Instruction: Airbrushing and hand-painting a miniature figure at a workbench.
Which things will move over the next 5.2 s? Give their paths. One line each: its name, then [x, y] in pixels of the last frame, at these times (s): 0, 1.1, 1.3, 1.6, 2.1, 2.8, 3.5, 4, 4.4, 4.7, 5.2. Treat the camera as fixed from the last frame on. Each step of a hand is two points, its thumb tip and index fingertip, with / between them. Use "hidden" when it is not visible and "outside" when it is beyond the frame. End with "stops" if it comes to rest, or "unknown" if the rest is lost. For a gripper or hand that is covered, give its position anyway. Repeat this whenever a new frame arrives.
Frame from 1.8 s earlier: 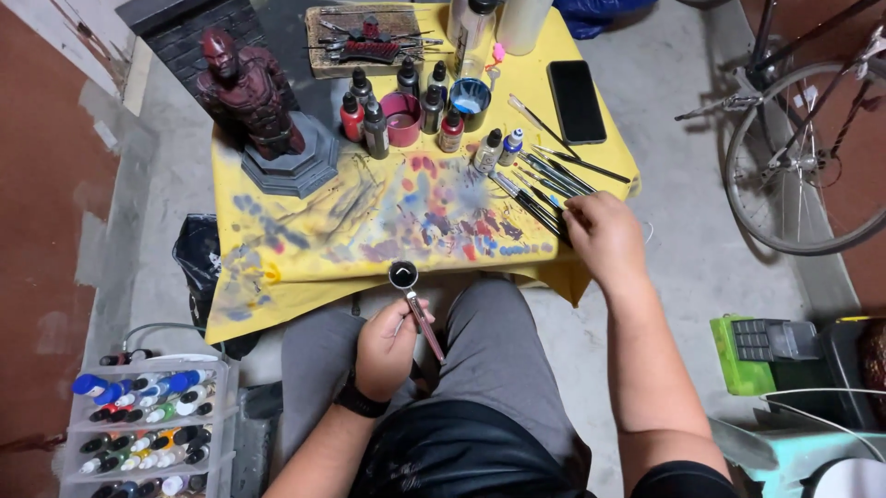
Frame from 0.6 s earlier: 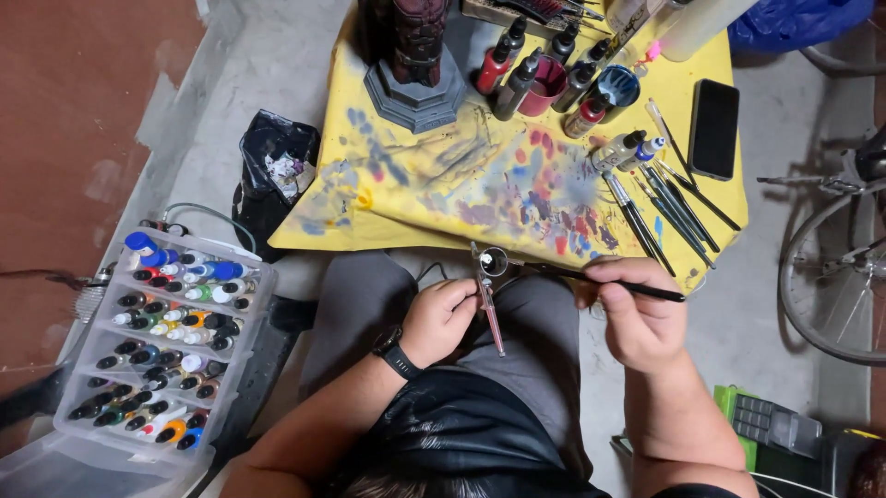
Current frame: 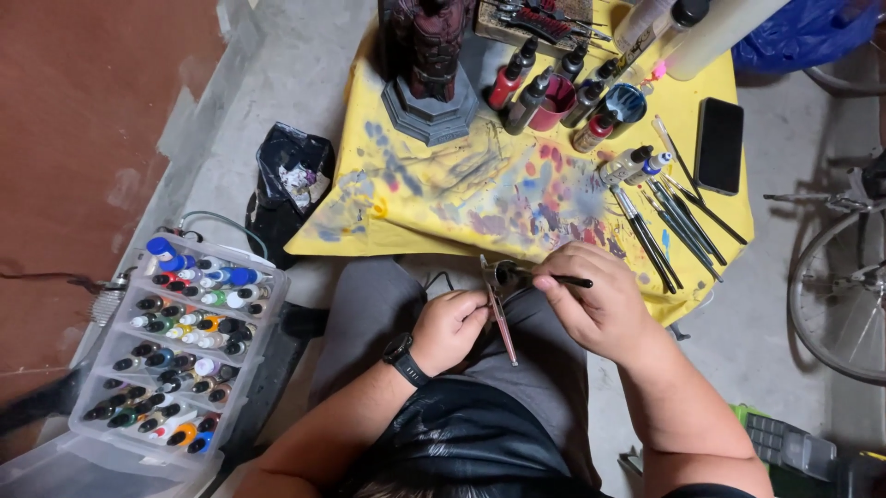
thin black paintbrush: [551, 275] [558, 276] [556, 280] [554, 287] [558, 288] [563, 284] [588, 288] [685, 277] [677, 264] stops
right hand: [541, 275]/[538, 278] [546, 273]/[541, 276] [545, 278]/[542, 282] [544, 284]/[541, 290] [542, 287]/[540, 291] [548, 281]/[542, 286] [583, 287]/[576, 285] [682, 275]/[678, 272] [682, 268]/[674, 263] [684, 263]/[676, 259] [676, 271]/[672, 265]

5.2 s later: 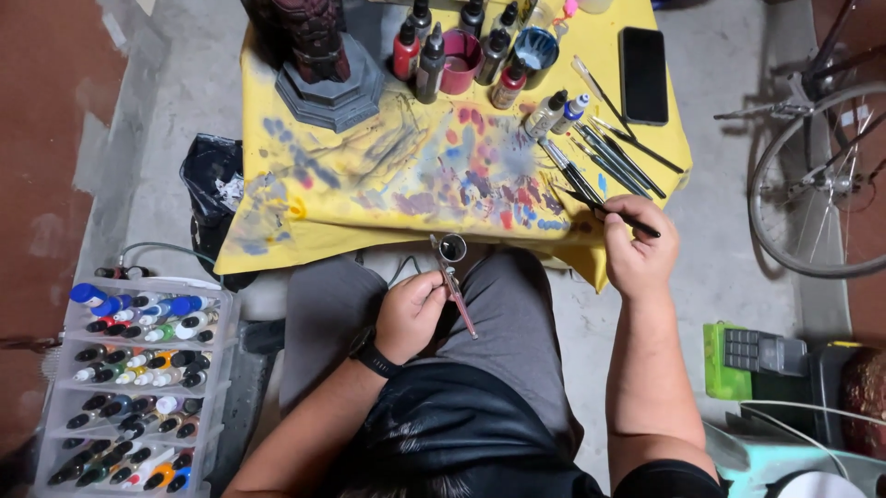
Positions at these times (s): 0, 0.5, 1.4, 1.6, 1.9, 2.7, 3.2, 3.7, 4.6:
thin black paintbrush: [606, 210] [629, 206] [599, 193] stops
dark fine-tipped paintbrush: hidden hidden [609, 164] [609, 163] [620, 177] [489, 254] [477, 246] [474, 242] [471, 237]
left hand: [443, 286]/[453, 288] [450, 285]/[462, 288] [453, 284]/[464, 280] [451, 283]/[464, 280] [446, 289]/[462, 291] [435, 288]/[440, 285] [436, 289]/[437, 283] stops
right hand: [615, 214]/[610, 209] [628, 208]/[625, 202] [628, 185]/[631, 183] [627, 186]/[631, 183] [636, 203]/[639, 203] [483, 258]/[477, 250] [468, 250]/[464, 248] [464, 243]/[456, 246] [463, 235]/[458, 241]

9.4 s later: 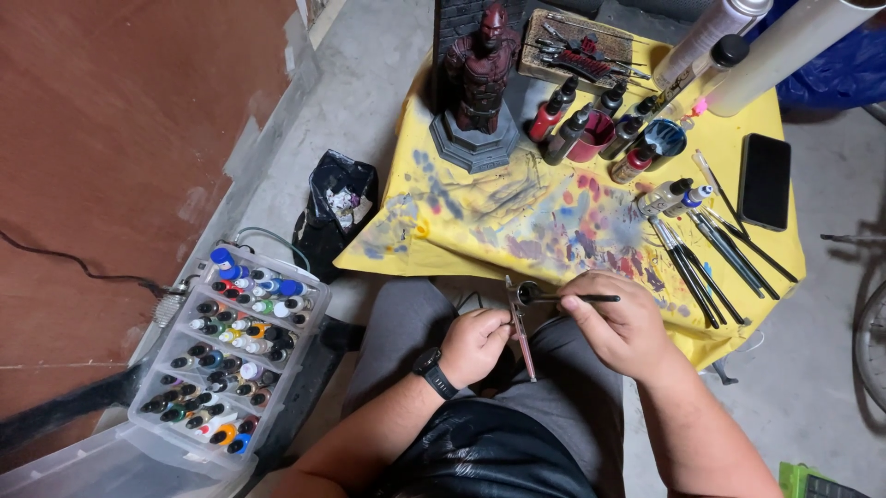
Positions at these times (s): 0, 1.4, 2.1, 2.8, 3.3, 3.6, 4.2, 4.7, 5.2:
dark fine-tipped paintbrush: [574, 297] [574, 296] [578, 292] [578, 293] [630, 295] [695, 289] [717, 269] [733, 295] [658, 264]
left hand: [513, 325]/[515, 326] [512, 323]/[514, 324] [510, 325]/[515, 324] [510, 326]/[513, 326] [507, 323]/[515, 323] [511, 328]/[521, 333] [514, 332]/[525, 338] [519, 333]/[528, 339] [520, 333]/[533, 343]
right hand: [567, 293]/[560, 299] [566, 293]/[561, 297] [569, 288]/[562, 292] [571, 290]/[565, 294] [642, 290]/[631, 290] [704, 296]/[701, 292] [720, 269]/[708, 269] [728, 294]/[725, 292] [662, 284]/[658, 280]

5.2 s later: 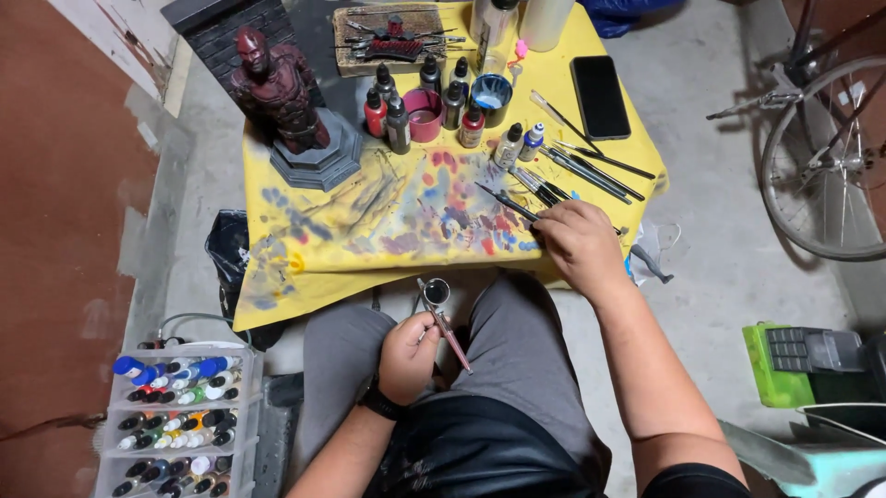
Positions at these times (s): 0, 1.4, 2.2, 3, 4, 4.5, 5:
dark fine-tipped paintbrush: [523, 212] [505, 220] stops
dark green paintbrush: hidden [551, 220] [482, 287] [444, 293] [440, 289] [434, 286] [433, 280]
left hand: [432, 323]/[447, 327] [431, 326]/[439, 325] [423, 327]/[427, 322] stops
right hand: [540, 227]/[536, 224] [569, 282]/[563, 232] [468, 290]/[461, 288] [428, 295]/[427, 296] [425, 288]/[423, 292] [420, 286]/[419, 290] [420, 279]/[419, 286]

